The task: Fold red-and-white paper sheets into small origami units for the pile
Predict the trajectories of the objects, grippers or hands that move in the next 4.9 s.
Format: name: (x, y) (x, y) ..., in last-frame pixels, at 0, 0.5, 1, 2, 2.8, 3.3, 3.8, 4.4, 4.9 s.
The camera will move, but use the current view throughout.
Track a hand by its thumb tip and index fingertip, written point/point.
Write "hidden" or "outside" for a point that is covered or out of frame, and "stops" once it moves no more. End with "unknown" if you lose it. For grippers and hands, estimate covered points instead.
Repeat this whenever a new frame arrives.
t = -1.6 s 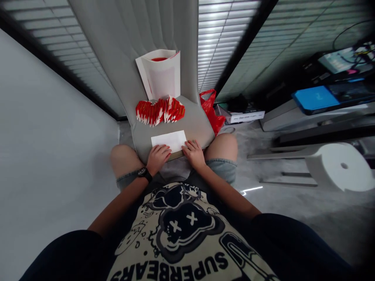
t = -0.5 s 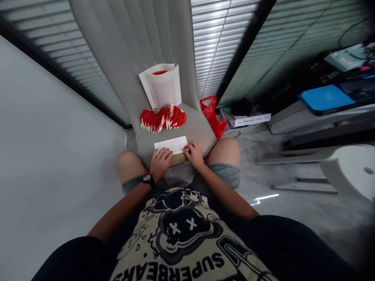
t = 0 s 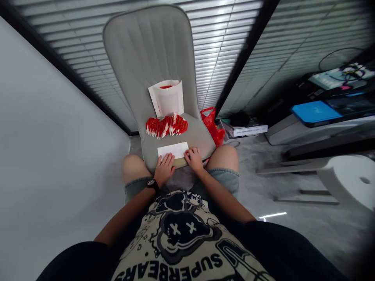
left hand: (174, 167)/(175, 156) (173, 167)/(173, 156) (172, 165)/(174, 156) (178, 173)/(182, 163) (175, 169)/(177, 159) (173, 167)/(174, 158) (170, 167)/(169, 156) stops
right hand: (185, 153)/(185, 152) (186, 153)/(186, 152) (182, 162)/(180, 153) stops

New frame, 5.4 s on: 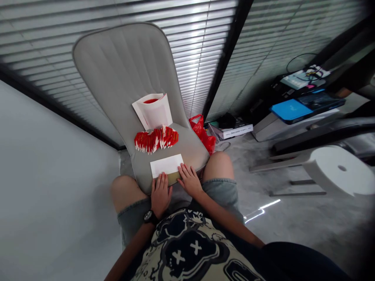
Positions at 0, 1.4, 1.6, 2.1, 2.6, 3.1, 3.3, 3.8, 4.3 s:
red and gold paper sheet with white border: (167, 165) (167, 166) (167, 167) (166, 165) (167, 166) (176, 171) stops
left hand: (169, 187)/(167, 175) (163, 187)/(158, 176) (163, 186)/(158, 174) (176, 182)/(174, 171) (164, 184)/(159, 173) (164, 176)/(164, 165) (170, 177)/(169, 168) stops
right hand: (178, 179)/(178, 167) (179, 178)/(180, 166) (179, 178)/(180, 166) (179, 179)/(180, 166) (180, 176)/(180, 165) (177, 160)/(177, 159) (184, 160)/(184, 160) (182, 169)/(182, 169) (182, 174)/(181, 169)

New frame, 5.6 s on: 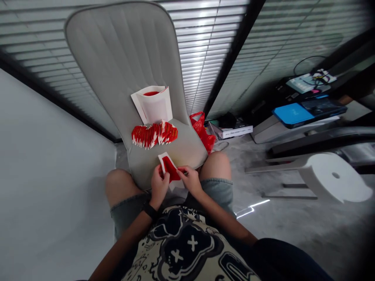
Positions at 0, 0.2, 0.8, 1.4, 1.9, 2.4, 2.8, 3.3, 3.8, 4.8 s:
left hand: (167, 171)/(163, 165) (161, 172)/(161, 170) (158, 174)/(153, 163) (167, 177)/(168, 167) (166, 179)/(168, 170) (167, 178)/(168, 171) (166, 176)/(167, 170) (165, 172)/(166, 167) (163, 170)/(165, 164) (160, 177)/(166, 170)
right hand: (177, 170)/(176, 170) (184, 167)/(182, 166) (185, 153)/(184, 153) (180, 169)/(177, 163) (179, 176)/(177, 167) (177, 173)/(175, 168) (177, 172)/(175, 168) (177, 170)/(174, 166) (177, 166)/(175, 160) (176, 170)/(172, 163)

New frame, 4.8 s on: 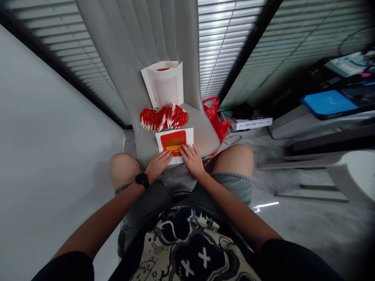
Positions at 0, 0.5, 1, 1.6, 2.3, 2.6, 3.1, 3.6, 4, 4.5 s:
left hand: (167, 162)/(173, 155) (167, 163)/(174, 156) (168, 163)/(173, 155) (163, 165)/(166, 154) (180, 164)/(180, 155) (178, 158)/(178, 150) (177, 167)/(178, 157) (169, 162)/(173, 156) (172, 162)/(173, 151) (173, 162)/(172, 152)
right hand: (184, 156)/(180, 149) (184, 161)/(182, 149) (172, 163)/(174, 150) (184, 159)/(187, 146) (186, 158)/(187, 151) (185, 149)/(181, 142) (183, 161)/(183, 152) (186, 157)/(185, 149) stops

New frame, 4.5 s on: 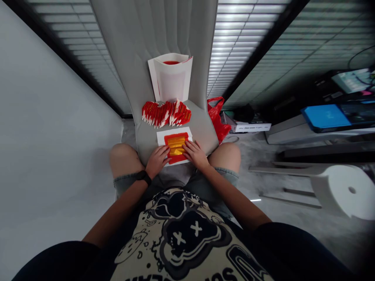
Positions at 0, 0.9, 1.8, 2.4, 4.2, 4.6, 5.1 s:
left hand: (171, 159)/(172, 149) (171, 158)/(172, 150) (170, 156)/(171, 152) (169, 151)/(170, 148) unknown
right hand: (184, 153)/(181, 146) (184, 153)/(181, 149) (184, 152)/(181, 149) (184, 146)/(180, 144) (155, 177)/(155, 167) (188, 155)/(186, 150) (185, 155)/(183, 149)

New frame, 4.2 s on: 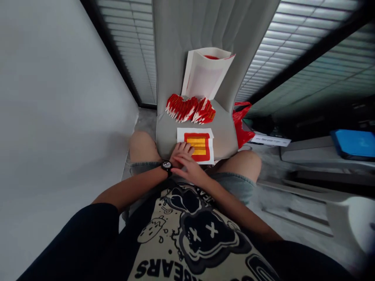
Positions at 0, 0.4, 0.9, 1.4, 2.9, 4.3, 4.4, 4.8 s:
right hand: (175, 169)/(175, 159) (207, 155)/(205, 149) (204, 154)/(202, 148) (202, 151)/(201, 148) (204, 146)/(201, 142) (204, 148)/(202, 141) (204, 149)/(201, 142) (198, 156)/(199, 146)

